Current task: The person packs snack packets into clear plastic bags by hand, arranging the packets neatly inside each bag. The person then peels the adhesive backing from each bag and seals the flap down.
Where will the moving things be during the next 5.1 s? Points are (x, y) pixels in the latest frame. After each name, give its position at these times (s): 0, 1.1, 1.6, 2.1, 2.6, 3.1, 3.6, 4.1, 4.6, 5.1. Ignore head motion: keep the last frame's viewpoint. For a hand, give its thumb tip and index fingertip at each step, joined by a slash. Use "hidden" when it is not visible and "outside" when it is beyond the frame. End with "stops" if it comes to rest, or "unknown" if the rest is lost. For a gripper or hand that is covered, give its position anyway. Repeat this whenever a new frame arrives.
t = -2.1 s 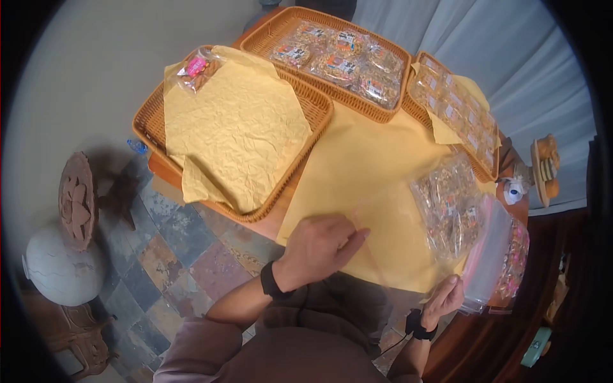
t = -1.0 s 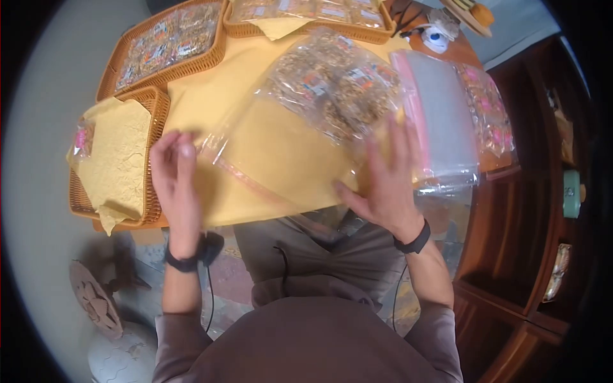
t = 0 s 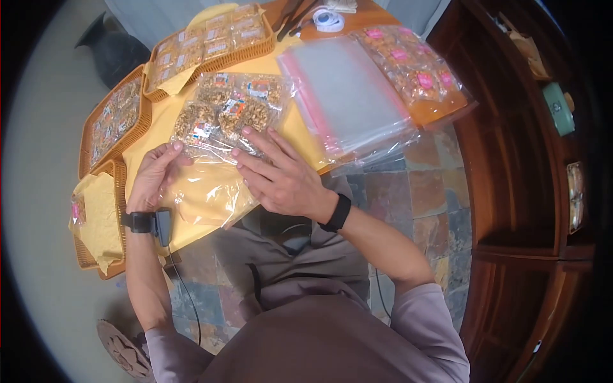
clear plastic bag of snack packets: (225, 139) (214, 156) (220, 151) (217, 150) (221, 146) (215, 145) (220, 155) (216, 156) (216, 152) (225, 173)
round nut snack packet: (198, 124) (192, 143) (191, 165) (191, 185) (189, 183) stops
round nut snack packet: (244, 119) (244, 119) (244, 119) (244, 119) (244, 119) (239, 127) (228, 192) (235, 195) (232, 188) (232, 188)
left hand: (179, 141)/(184, 149) (220, 196)/(204, 161) (201, 171)/(195, 134) (186, 216)/(191, 187) (194, 198)/(190, 169) (222, 139)/(225, 139) (213, 212)/(220, 224) (237, 212)/(219, 197) (175, 220)/(175, 211) (126, 205)/(127, 200)
right hand: (253, 181)/(245, 167) (269, 143)/(263, 105) (238, 154)/(246, 107) (238, 155)/(248, 108) (236, 155)/(249, 107) (238, 152)/(255, 105) (237, 156)/(255, 109) (238, 152)/(248, 114) (246, 147)/(253, 107) (283, 345)/(273, 345)

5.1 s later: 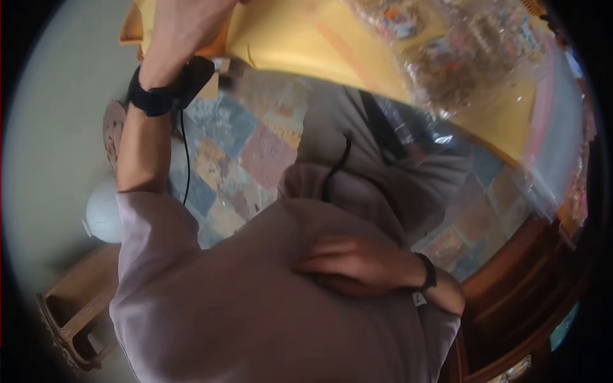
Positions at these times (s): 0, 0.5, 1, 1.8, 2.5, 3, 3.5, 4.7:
left hand: outside (258, 6)/(261, 5) (311, 21)/(317, 12) outside outside outside outside (208, 34)/(240, 12)
right hand: (318, 279)/(307, 271) (323, 291)/(315, 285) outside/(330, 364) outside (375, 268)/(389, 258) (416, 231)/(417, 229) (417, 224)/(421, 225) unknown

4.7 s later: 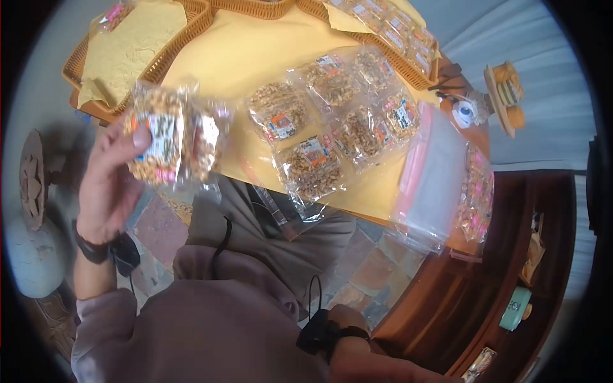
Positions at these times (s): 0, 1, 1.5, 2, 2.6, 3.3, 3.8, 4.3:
round nut snack packet: (206, 139) (280, 112) (280, 98) stops
round nut snack packet: (159, 136) (230, 137) (224, 174) (269, 164) (322, 173) (329, 150) (332, 151) (337, 148)
left hand: (142, 132)/(165, 108) (211, 136)/(224, 129) (208, 163)/(210, 148) (257, 158)/(252, 146) (301, 192)/(295, 147) (325, 175)/(310, 130) (308, 194)/(314, 166) (310, 206)/(316, 190)

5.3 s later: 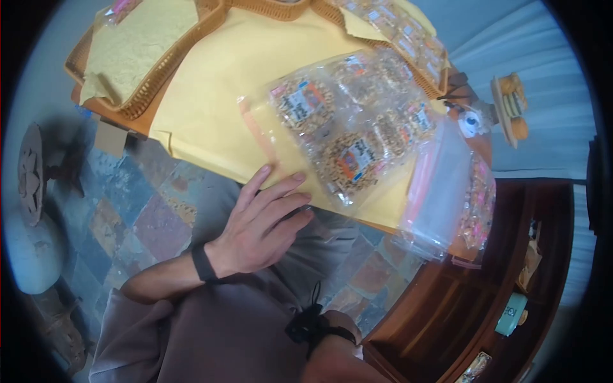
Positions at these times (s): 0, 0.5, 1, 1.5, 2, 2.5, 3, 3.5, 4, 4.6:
left hand: (288, 224)/(304, 217) (284, 223)/(298, 217) outside/(311, 381) (342, 380)/(339, 357) (370, 350)/(365, 330) (377, 346)/(375, 325) (384, 346)/(383, 326) (391, 347)/(392, 326) (393, 348)/(397, 327) (395, 349)/(400, 326)
right hand: outside outside (382, 274)/(440, 293) (403, 201)/(412, 190) (401, 188)/(402, 182) stops

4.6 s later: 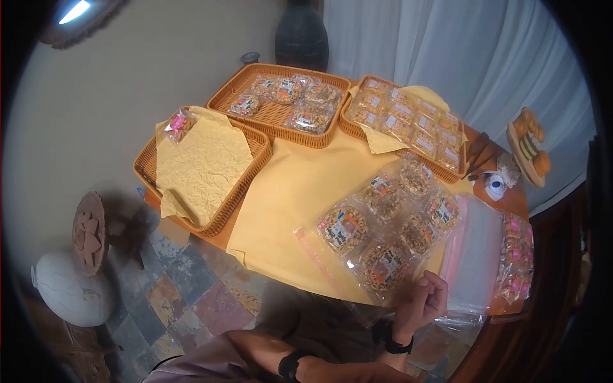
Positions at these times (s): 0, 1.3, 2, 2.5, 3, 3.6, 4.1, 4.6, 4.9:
left hand: outside/(399, 379) outside/(402, 378) outside/(404, 375) outside/(401, 373) outside/(400, 370) (368, 379)/(391, 365) (367, 373)/(394, 360) (360, 378)/(390, 366) (344, 308)/(307, 289)

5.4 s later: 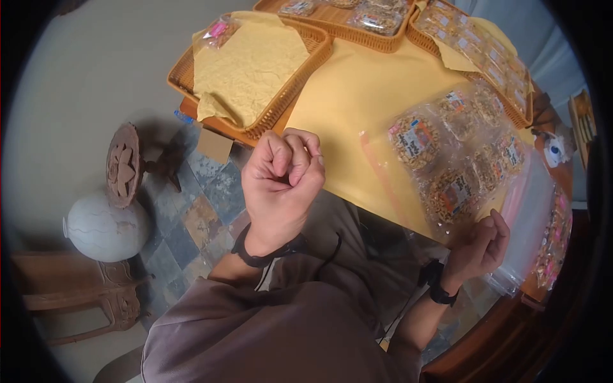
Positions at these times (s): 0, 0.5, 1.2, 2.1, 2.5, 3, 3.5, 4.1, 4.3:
clear plastic bag of snack packets: (443, 158) (443, 158) (443, 158) (450, 156) (460, 159) (463, 158) (472, 163) (568, 202) (578, 235)
round nut snack packet: (414, 139) (414, 139) (414, 139) (422, 144) (448, 144) (441, 156) (461, 151) (582, 191) hidden
round nut snack packet: (452, 194) (452, 194) (452, 194) (453, 197) (474, 193) (475, 202) (495, 203) hidden hidden
left hand: (319, 161)/(283, 170) (219, 196)/(213, 188) (340, 143)/(340, 125) (420, 147)/(400, 150) (451, 148)/(433, 147) (455, 152)/(443, 149) (479, 144)/(468, 137) unknown
right hand: (491, 218)/(491, 211) (495, 221)/(498, 208) (497, 243)/(525, 215) (482, 204)/(477, 205) (502, 201)/(482, 190) (499, 203)/(485, 186) (518, 204)/(509, 191) unknown

